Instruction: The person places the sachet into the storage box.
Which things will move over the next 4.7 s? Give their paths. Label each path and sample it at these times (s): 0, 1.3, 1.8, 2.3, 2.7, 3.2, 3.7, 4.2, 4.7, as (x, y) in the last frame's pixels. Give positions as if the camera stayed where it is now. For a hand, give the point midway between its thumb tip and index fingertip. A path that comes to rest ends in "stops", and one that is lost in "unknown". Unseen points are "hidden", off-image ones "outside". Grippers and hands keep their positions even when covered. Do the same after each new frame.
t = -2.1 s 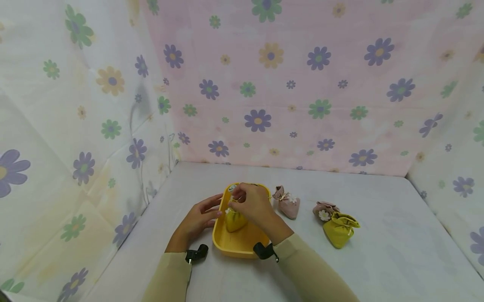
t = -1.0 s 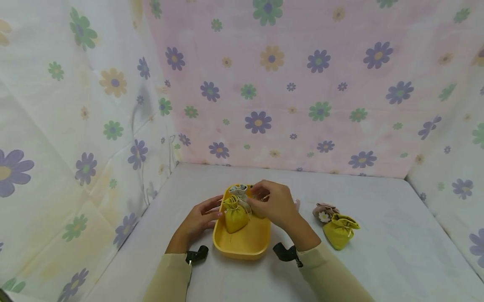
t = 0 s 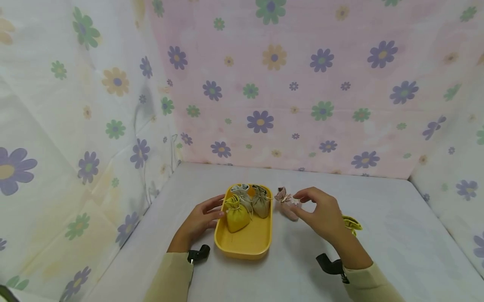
yellow drawstring sachet: (352, 225) (339, 233) (339, 233) (338, 233) (334, 231) (329, 227) (326, 223) (318, 217) (308, 211)
right hand: (288, 202) (336, 219) (338, 220) (337, 219) (333, 217) (327, 213) (324, 209) (316, 203) (306, 197)

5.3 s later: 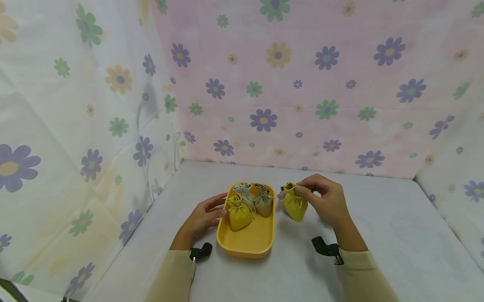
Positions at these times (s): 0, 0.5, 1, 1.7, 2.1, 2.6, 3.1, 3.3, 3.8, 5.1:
yellow drawstring sachet: (295, 204) (284, 204) (275, 205) (263, 209) (263, 211) (262, 216) stops
right hand: (293, 188) (280, 188) (273, 189) (262, 193) (260, 197) (258, 202) (257, 204) (257, 204) (262, 200) (279, 191)

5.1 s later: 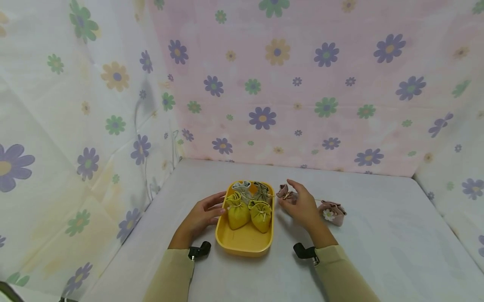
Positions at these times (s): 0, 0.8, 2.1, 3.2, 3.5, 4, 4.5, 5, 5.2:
pink sachet with white flower: (287, 197) (287, 199) (286, 204) (287, 199) (286, 200) (283, 202) (275, 207) (267, 214) (263, 216)
right hand: (278, 189) (278, 193) (284, 187) (284, 183) (283, 182) (279, 184) (271, 189) (262, 196) (257, 199)

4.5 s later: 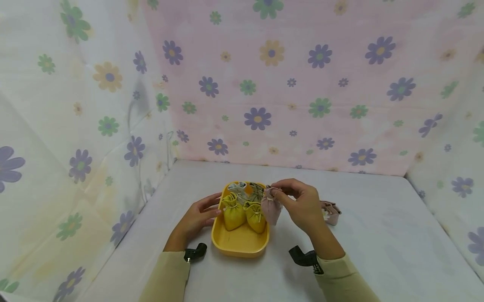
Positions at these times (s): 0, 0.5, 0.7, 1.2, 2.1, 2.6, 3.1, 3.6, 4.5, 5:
pink sachet with white flower: (271, 207) (262, 214) (259, 216) (251, 223) (234, 233) (229, 235) stops
right hand: (266, 189) (258, 196) (253, 200) (243, 206) (228, 220) (224, 224) (224, 224) (232, 220) (275, 200) (300, 195)

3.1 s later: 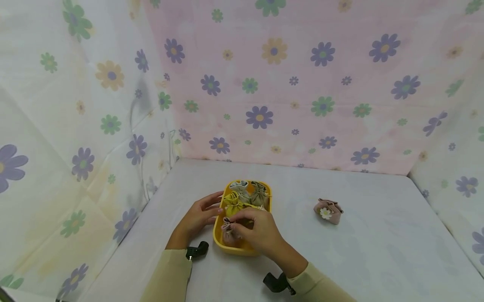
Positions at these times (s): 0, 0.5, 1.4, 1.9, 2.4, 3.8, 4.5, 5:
pink sachet with white flower: (328, 211) (328, 211) (328, 211) (328, 211) (328, 211) (326, 209) (323, 207) (319, 203)
right hand: (225, 223) (234, 218) (277, 199) (301, 195) (316, 195) (324, 196) (322, 191) (315, 186)

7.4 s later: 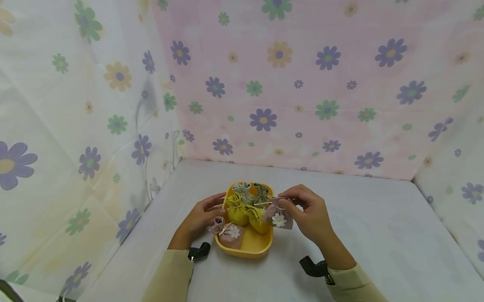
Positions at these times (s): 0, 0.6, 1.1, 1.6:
pink sachet with white flower: (278, 216) (265, 225) (256, 234) (254, 236)
right hand: (275, 200) (259, 211) (248, 219) (247, 221)

